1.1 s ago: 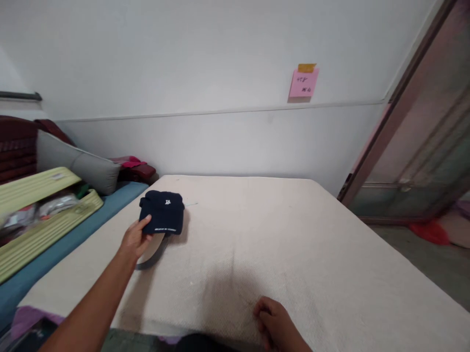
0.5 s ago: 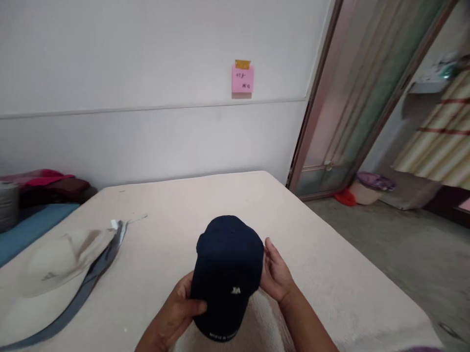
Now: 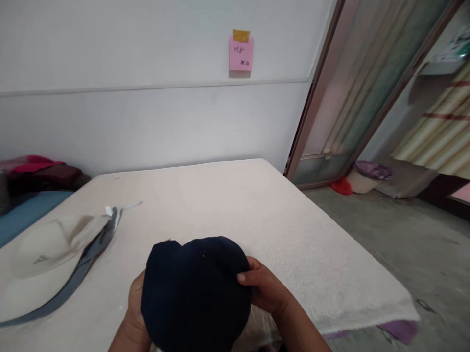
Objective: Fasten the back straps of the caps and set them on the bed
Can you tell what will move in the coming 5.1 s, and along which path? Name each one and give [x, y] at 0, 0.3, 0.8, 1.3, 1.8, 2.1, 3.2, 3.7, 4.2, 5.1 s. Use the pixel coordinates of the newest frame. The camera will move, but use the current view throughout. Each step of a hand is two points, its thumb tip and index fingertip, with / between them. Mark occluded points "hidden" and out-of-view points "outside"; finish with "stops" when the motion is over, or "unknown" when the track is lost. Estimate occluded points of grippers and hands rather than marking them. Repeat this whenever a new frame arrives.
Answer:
navy baseball cap: [196, 291] [189, 306] [191, 306] [202, 320] [198, 318] [196, 316] [197, 305] [199, 297] [203, 303] [205, 316]
right hand: [238, 280]/[228, 265] [239, 267]/[222, 272] [240, 275]/[229, 273] [238, 280]/[217, 282] [236, 283]/[232, 272] [227, 278]/[223, 266] [228, 246]/[227, 241] [232, 231]/[229, 234] [241, 235]/[240, 228] [215, 254]/[216, 258]

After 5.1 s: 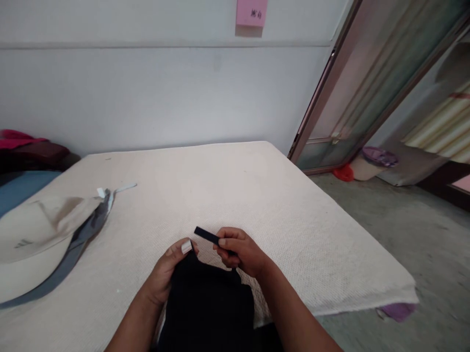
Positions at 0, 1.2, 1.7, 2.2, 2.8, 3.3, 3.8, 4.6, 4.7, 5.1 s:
navy baseball cap: [208, 308] [208, 311] [210, 312] [211, 316] [212, 319] stops
left hand: [192, 247]/[195, 250] [195, 251]/[198, 249] [197, 251]/[200, 250] [199, 255]/[202, 254] [203, 256]/[205, 259] [204, 256]/[206, 259] [207, 257]/[209, 262] [203, 256]/[206, 257] [204, 257]/[206, 255] [200, 259]/[201, 257]
right hand: [219, 242]/[219, 247] [212, 247]/[215, 255] [212, 252]/[214, 258] [214, 254]/[214, 262] [214, 255]/[216, 262] [213, 255]/[214, 261] [213, 256]/[214, 262] [213, 255]/[215, 259] [213, 253]/[215, 258] [214, 249]/[216, 255]

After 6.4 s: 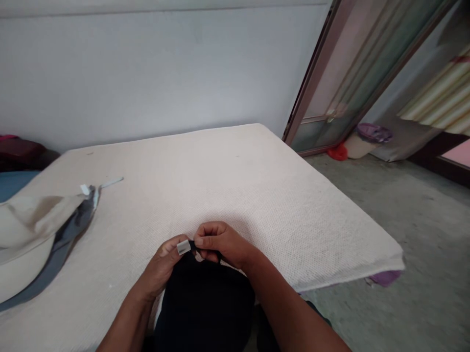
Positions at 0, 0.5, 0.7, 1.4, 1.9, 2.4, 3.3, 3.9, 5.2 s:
left hand: [188, 243]/[190, 249] [190, 245]/[194, 248] [190, 243]/[197, 249] [190, 245]/[199, 241] [190, 246]/[196, 243] [192, 248]/[194, 247] [190, 243]/[184, 246] [190, 251]/[186, 247] [188, 247]/[187, 258]
right hand: [196, 241]/[199, 247] [196, 242]/[200, 248] [195, 244]/[200, 249] [199, 244]/[195, 240] [199, 234]/[196, 239] [199, 245]/[201, 249] [199, 237]/[205, 241] [197, 242]/[204, 245] [196, 252]/[195, 242]

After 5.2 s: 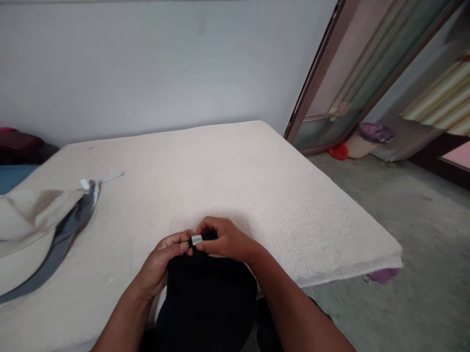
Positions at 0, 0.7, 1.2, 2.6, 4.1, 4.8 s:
navy baseball cap: [209, 300] [210, 300] [209, 302] [209, 304] [210, 310] [210, 311]
left hand: [191, 242]/[189, 252] [191, 241]/[190, 240] [198, 245]/[193, 238] [199, 251]/[196, 242] [199, 253]/[190, 252] [195, 242]/[198, 253]
right hand: [199, 246]/[197, 237] [202, 243]/[203, 240] [204, 240]/[206, 242] [201, 242]/[203, 238] [199, 253]/[209, 255] [201, 254]/[209, 255]

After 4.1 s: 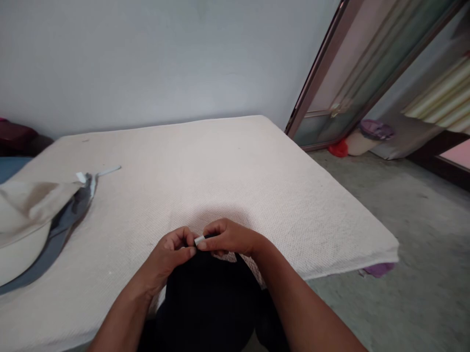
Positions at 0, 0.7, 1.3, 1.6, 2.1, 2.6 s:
navy baseball cap: [209, 303] [209, 304] [209, 301] [211, 297] [210, 270] [207, 245]
left hand: [198, 247]/[189, 246] [194, 236]/[198, 247] [197, 237]/[199, 248] [196, 235]/[200, 243] [177, 223]/[186, 227] [166, 216]/[177, 212]
right hand: [198, 247]/[209, 249] [201, 248]/[208, 249] [201, 247]/[207, 247] [203, 242]/[208, 245] [227, 203]/[226, 207] [234, 193]/[226, 195]

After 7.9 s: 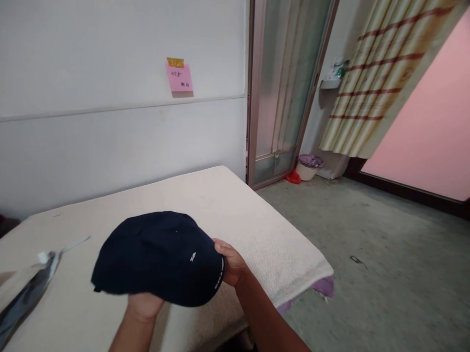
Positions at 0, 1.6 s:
navy baseball cap: [158, 258] [216, 209]
left hand: [147, 256]/[155, 246] [208, 220]/[209, 219]
right hand: [214, 246]/[206, 242] [226, 234]/[225, 234]

